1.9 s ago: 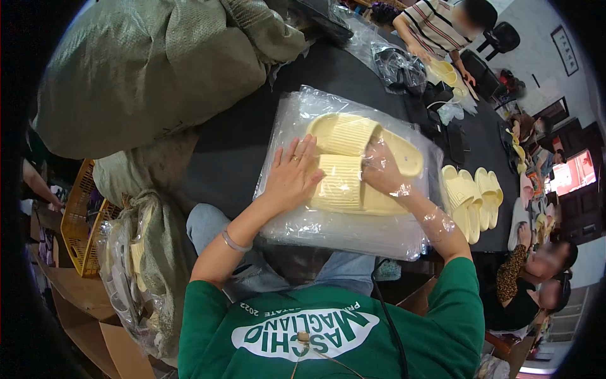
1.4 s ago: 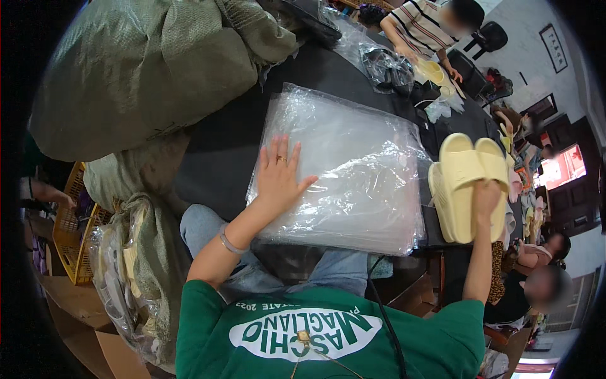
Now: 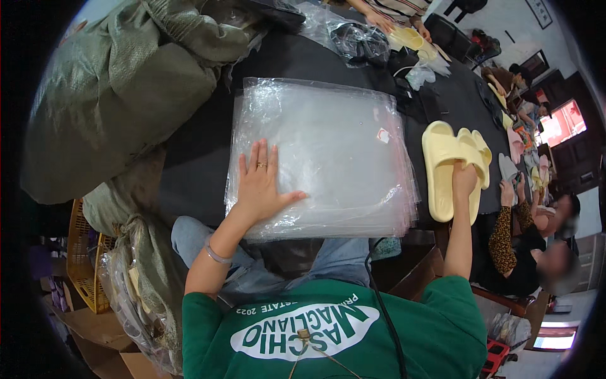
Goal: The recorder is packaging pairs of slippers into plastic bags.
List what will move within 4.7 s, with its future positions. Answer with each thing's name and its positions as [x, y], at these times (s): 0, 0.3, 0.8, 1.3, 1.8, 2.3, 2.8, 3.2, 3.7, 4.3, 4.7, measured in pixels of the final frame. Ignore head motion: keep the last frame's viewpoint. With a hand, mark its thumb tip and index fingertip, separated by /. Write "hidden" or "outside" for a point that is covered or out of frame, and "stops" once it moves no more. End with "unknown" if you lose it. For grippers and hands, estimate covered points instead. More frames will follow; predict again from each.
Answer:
pair of pale yellow slippers: [452, 171] [476, 162] [482, 169] stops
stack of clear plastic bags: [322, 159] [322, 159] [323, 161] [323, 162] [331, 158] [346, 91] [361, 149] [393, 144] [430, 170] [471, 155] [505, 173]
left hand: [303, 196]/[271, 147] [299, 188]/[273, 148] [244, 141]/[222, 141] [252, 135]/[242, 146] [257, 136]/[257, 139] [185, 103]/[185, 80] [232, 97]/[238, 77] [286, 92]/[299, 84] [267, 131]/[277, 128] [402, 121]/[400, 123] [475, 167]/[467, 168]
right hand: [458, 157]/[463, 164] [480, 157]/[485, 169] [410, 154]/[409, 150] [382, 179]/[402, 163] [389, 169]/[406, 154] [434, 118]/[427, 108] [428, 137]/[419, 126] [431, 147]/[422, 138] [469, 135]/[449, 129] [531, 207]/[530, 191] [508, 225]/[502, 204]

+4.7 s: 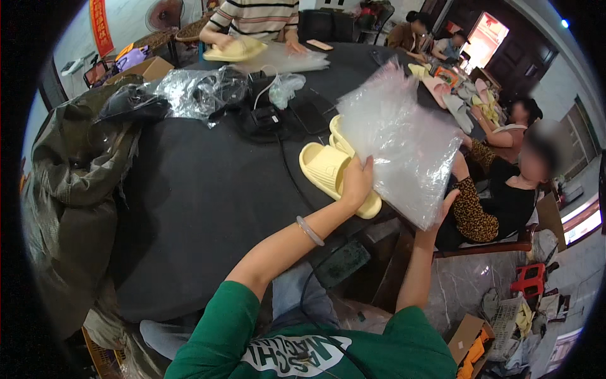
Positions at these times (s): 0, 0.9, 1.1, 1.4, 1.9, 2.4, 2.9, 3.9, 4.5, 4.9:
stack of clear plastic bags: [402, 142] [377, 154] [380, 153] [385, 145] [407, 131] [353, 143] stops
left hand: [369, 154]/[364, 157] [380, 168]/[366, 165] [378, 173]/[363, 163] [359, 197]/[357, 172] [173, 217]/[171, 201] [116, 218]/[99, 207] [83, 247]/[63, 272] [77, 258]/[73, 266] [74, 290]/[78, 291] [72, 281]/[77, 303]
right hand: [450, 186]/[431, 168] [438, 181]/[428, 174] [449, 175]/[435, 170] [437, 166]/[422, 165] [450, 175]/[441, 172] [357, 185]/[355, 175] [172, 207]/[166, 204] [84, 185]/[77, 183] [87, 190]/[78, 186] [87, 192]/[79, 189]

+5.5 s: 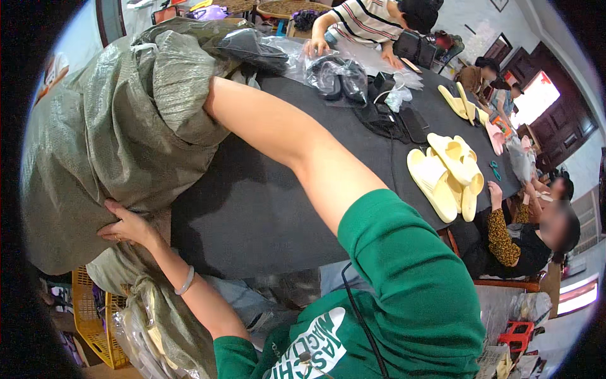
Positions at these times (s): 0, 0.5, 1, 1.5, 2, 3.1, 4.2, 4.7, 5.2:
large green woven sack: [114, 142] [122, 144] [132, 130] [135, 144] [130, 141] [94, 169] [92, 166] [94, 167] [82, 166]
bundle of bagged yellow slippers: hidden hidden hidden [292, 97] [280, 104] stops
left hand: [107, 200]/[100, 238] [114, 189]/[86, 204] [69, 208]/[70, 210] [74, 235]/[76, 232] [79, 211]/[65, 221] [98, 174]/[109, 165] [126, 161]/[120, 164] [119, 164]/[116, 168] [86, 195]/[90, 194]
right hand: [174, 96]/[165, 89] [202, 106]/[192, 98] [216, 80]/[208, 73] [314, 109]/[308, 112] [256, 99]/[261, 85] [152, 153]/[147, 146] [132, 168]/[120, 154] [137, 175]/[128, 161] [139, 159]/[138, 144]

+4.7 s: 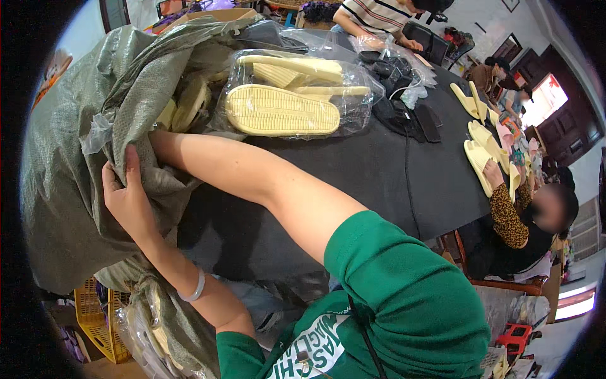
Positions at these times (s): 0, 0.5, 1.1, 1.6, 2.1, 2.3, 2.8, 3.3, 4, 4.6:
large green woven sack: [99, 152] [83, 156] [96, 156] [108, 155] [126, 134] stops
pair of pale yellow slippers: hidden [156, 112] [184, 121] [240, 54] [323, 126] [354, 168] [345, 195] [336, 196] [328, 204] [328, 203]
clear plastic bag: hidden [156, 114] [182, 123] [234, 58] [317, 126] [348, 164] [341, 190] [332, 193] [322, 197] [322, 196]
left hand: [127, 150]/[123, 153] [89, 184]/[94, 182] [99, 175]/[96, 164] [89, 186]/[86, 185] [262, 136]/[240, 111] [291, 153]/[271, 130] [269, 169]/[256, 166] [246, 192]/[242, 196] [218, 213]/[218, 219] [227, 214]/[221, 217]
right hand: [146, 161]/[136, 146] [149, 144]/[148, 128] [185, 108]/[187, 100] [326, 13]/[322, 14] [381, 140]/[372, 140] [397, 168]/[396, 162] [390, 184]/[399, 169] [386, 187]/[390, 176] stops

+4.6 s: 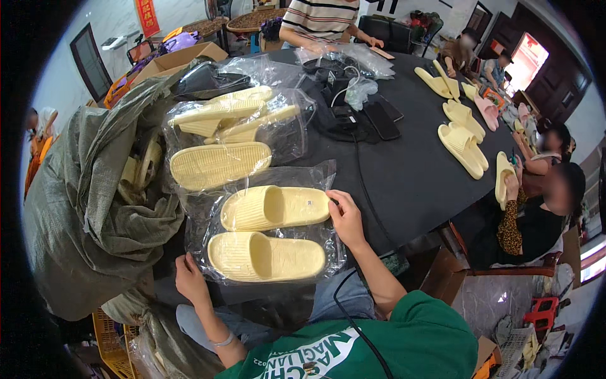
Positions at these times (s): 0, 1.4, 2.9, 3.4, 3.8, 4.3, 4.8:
pair of pale yellow slippers: [271, 233] [268, 235] [269, 234] [268, 232] [290, 226] [290, 227] [281, 229]
clear plastic bag: [263, 227] [261, 231] [262, 232] [263, 232] [275, 228] [275, 233] [270, 231]
left hand: [188, 255]/[186, 258] [188, 260]/[187, 262] [186, 257]/[185, 260] [184, 256]/[184, 259] [203, 270]/[207, 281] [204, 273]/[206, 282] [235, 255]/[217, 238]
right hand: [331, 203]/[328, 193] [330, 205]/[326, 199] [389, 159]/[384, 157] [336, 227]/[342, 229] [354, 215]/[356, 214] [348, 227]/[342, 235] [318, 207]/[313, 200]

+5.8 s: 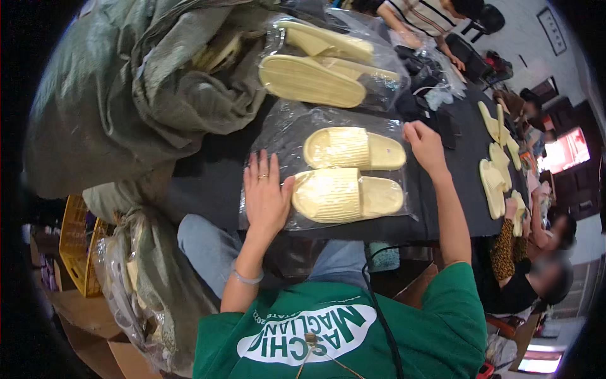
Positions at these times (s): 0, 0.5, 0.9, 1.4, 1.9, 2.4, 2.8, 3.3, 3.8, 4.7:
pair of pale yellow slippers: [350, 174] [350, 174] [350, 174] [345, 173] [448, 174] [412, 179] [331, 190] [354, 180] [377, 170] [479, 186]
clear plastic bag: [327, 168] [338, 175] [341, 177] [354, 172] [371, 172] [371, 179] stops
left hand: [290, 179]/[272, 156] [273, 113]/[256, 108] [260, 93]/[258, 100] [266, 181]/[258, 154] [262, 174]/[255, 152] [254, 183]/[242, 175] [246, 179]/[237, 184] [275, 162]/[276, 138] [286, 158]/[266, 129] [282, 159]/[263, 131]
right hand: [404, 126]/[403, 132] [397, 160]/[391, 162] [413, 183]/[401, 177] [336, 180]/[333, 157] [444, 170]/[448, 168] [417, 183]/[410, 173] [336, 187]/[331, 178] [354, 174]/[361, 162] [383, 164]/[385, 159] [431, 163]/[434, 155]

